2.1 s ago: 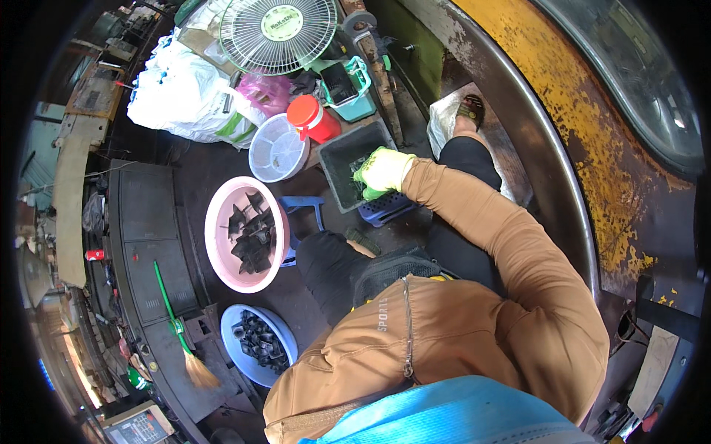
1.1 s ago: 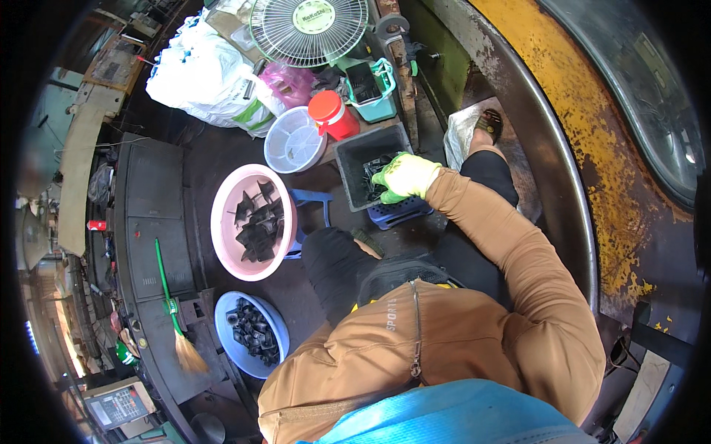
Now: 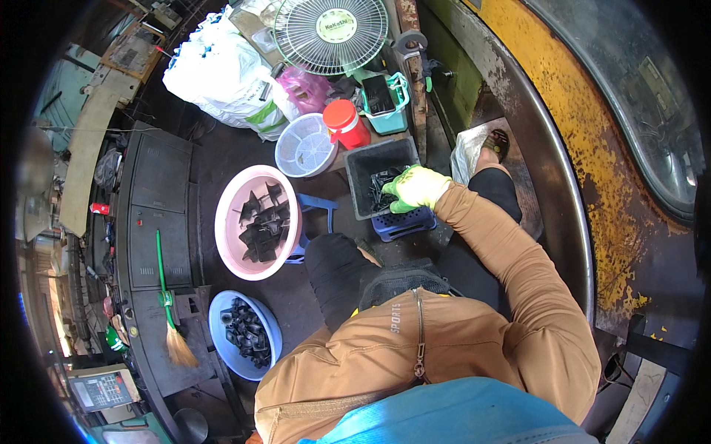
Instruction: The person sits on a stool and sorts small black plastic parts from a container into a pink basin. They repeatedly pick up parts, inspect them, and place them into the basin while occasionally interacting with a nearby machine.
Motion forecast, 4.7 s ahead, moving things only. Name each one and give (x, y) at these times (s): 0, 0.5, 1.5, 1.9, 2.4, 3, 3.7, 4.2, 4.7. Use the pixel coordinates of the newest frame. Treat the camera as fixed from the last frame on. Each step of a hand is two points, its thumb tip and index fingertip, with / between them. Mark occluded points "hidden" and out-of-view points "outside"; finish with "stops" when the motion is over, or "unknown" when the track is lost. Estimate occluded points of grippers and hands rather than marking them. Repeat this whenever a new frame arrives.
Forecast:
yellow sliding machine door with window: (618, 158) (618, 158) (618, 158) (618, 158) (618, 158) (618, 158) (618, 158) (628, 86) (601, 53)
left hand: (346, 313)/(347, 313) (346, 313)/(347, 312) (372, 123)/(361, 105) (389, 89)/(358, 88) (392, 87)/(363, 88) (410, 201)/(392, 187) (404, 225)/(400, 199) stops
right hand: (395, 208)/(388, 189) (396, 208)/(389, 191) (411, 203)/(403, 180) (420, 203)/(408, 179) (418, 205)/(406, 181) (407, 201)/(397, 175) (574, 186)/(576, 140) unknown

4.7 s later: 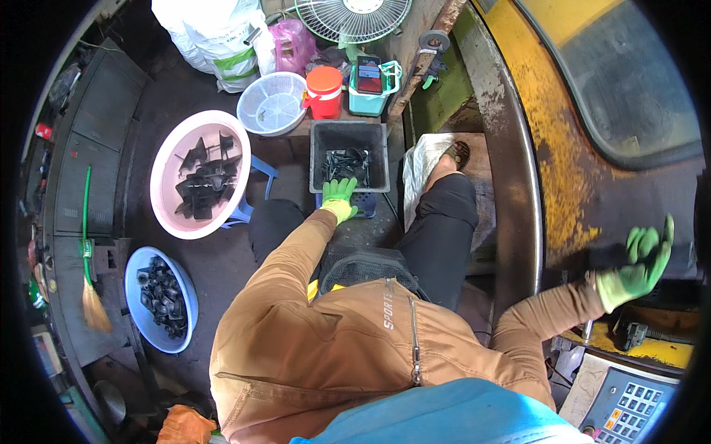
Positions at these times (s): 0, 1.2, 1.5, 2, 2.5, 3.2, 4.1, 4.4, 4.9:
yellow sliding machine door with window: (594, 117) (549, 57) stops
right hand: (664, 243)/(664, 216) (397, 156)/(404, 133) (374, 175)/(370, 155) (375, 175)/(372, 154) (378, 174)/(374, 151) (386, 174)/(383, 149) stops

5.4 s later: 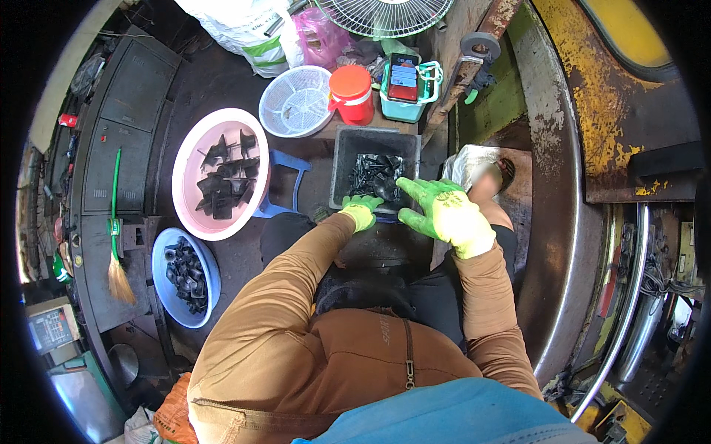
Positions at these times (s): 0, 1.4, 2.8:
left hand: (372, 219)/(381, 202) (371, 213)/(380, 203) (366, 205)/(374, 197)
right hand: (406, 215)/(406, 180) (403, 211)/(403, 177) (391, 213)/(391, 184)

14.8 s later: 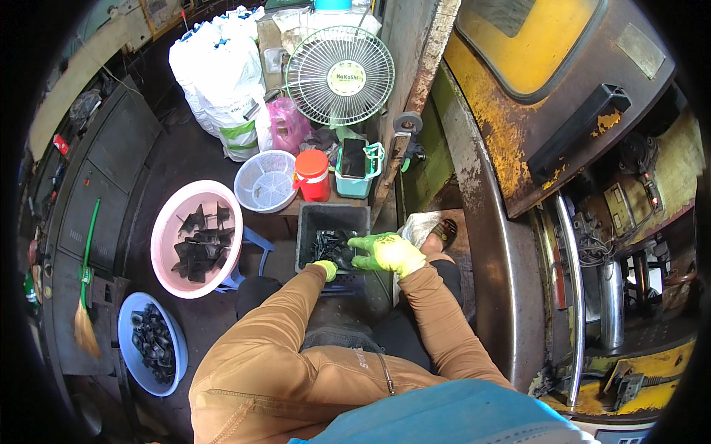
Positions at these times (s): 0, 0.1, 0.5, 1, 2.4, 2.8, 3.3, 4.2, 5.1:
left hand: (329, 279)/(332, 273) (329, 279)/(332, 273) (330, 279)/(332, 273) (331, 279)/(332, 271) (388, 226)/(395, 215) (408, 224)/(410, 221) (395, 205)/(395, 203) (393, 215)/(392, 214) (390, 210)/(389, 210)
right hand: (357, 262)/(354, 241) (356, 262)/(354, 241) (357, 263)/(353, 242) (356, 262)/(352, 241) (441, 184)/(407, 162) (443, 185)/(407, 166) (422, 181)/(398, 170) (414, 177)/(398, 168) (408, 174)/(399, 166)

